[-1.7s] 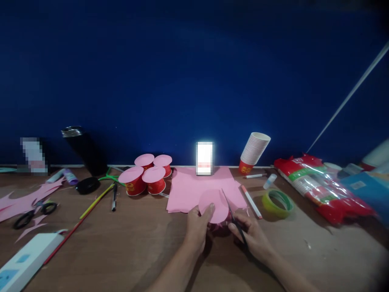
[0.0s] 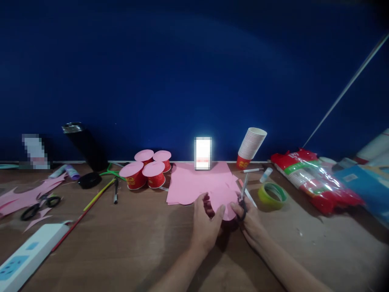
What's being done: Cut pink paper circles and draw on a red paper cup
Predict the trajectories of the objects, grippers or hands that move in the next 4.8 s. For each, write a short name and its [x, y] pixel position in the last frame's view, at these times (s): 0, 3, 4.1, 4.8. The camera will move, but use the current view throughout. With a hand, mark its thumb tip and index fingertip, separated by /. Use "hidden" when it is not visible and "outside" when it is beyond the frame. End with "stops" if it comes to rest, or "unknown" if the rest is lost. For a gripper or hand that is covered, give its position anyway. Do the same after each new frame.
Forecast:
pink paper circle: [224, 204] [206, 194] stops
black-handled scissors: [243, 200] [218, 216] [226, 200] [225, 206]
left hand: [221, 205]/[209, 192] [209, 197]/[206, 198] stops

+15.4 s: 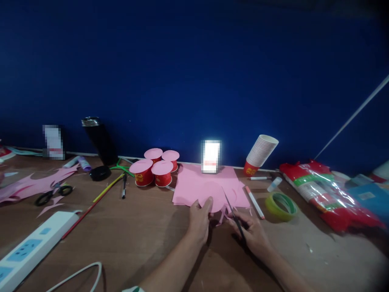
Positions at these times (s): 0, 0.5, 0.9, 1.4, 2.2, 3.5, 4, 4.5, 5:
pink paper circle: [212, 197] [214, 199] [215, 201] [216, 200] [208, 198] [211, 197] [215, 202] stops
black-handled scissors: [235, 215] [235, 212] [236, 214] [236, 213] [236, 211] [247, 205] [237, 213] stops
right hand: [229, 221]/[226, 218] [231, 219]/[227, 212] [231, 219]/[228, 213] [231, 219]/[228, 214] [232, 218]/[237, 213] [241, 207]/[235, 197] [234, 220]/[228, 211] [233, 221]/[228, 215] [233, 220]/[228, 217]

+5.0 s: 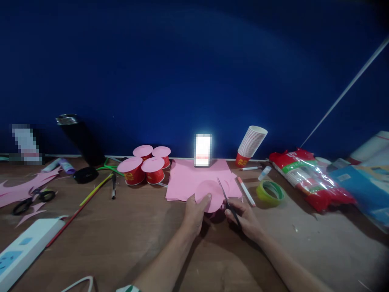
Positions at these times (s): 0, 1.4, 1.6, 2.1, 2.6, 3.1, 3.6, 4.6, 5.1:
pink paper circle: [209, 196] [209, 196] [209, 196] [209, 196] [209, 196] [200, 191] [190, 185] stops
black-handled scissors: [228, 204] [228, 205] [228, 205] [228, 205] [228, 205] [231, 202] [237, 210] [219, 230] [219, 230]
left hand: [211, 193]/[210, 191] [211, 193]/[210, 191] [211, 193]/[209, 191] [211, 193]/[209, 191] [211, 194]/[210, 191] [202, 189]/[199, 189] [190, 184]/[189, 183] stops
right hand: [225, 211]/[221, 208] [224, 210]/[221, 209] [224, 210]/[222, 210] [224, 209]/[221, 203] [223, 210]/[222, 209] [226, 206]/[231, 203] [244, 221]/[238, 207] [213, 191]/[224, 174] [221, 193]/[217, 191]

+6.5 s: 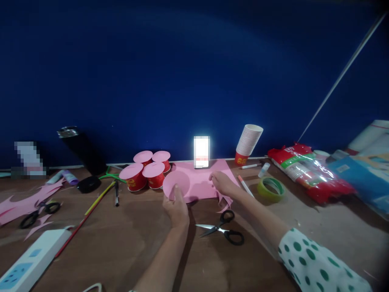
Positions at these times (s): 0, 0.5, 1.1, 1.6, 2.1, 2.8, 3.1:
pink paper circle: [176, 185] [181, 186] [192, 187] stops
pink paper scraps: [222, 197] [219, 199] [228, 207] [235, 194] [245, 205] [269, 216] [247, 213]
left hand: [177, 185]/[174, 182] [180, 186]/[179, 184] [192, 188]/[192, 191] stops
right hand: [214, 179]/[208, 180] [203, 182]/[203, 183] [221, 195]/[222, 198] [217, 177]/[218, 175] [229, 192]/[226, 194] [255, 193]/[251, 196] [246, 212]/[245, 216]

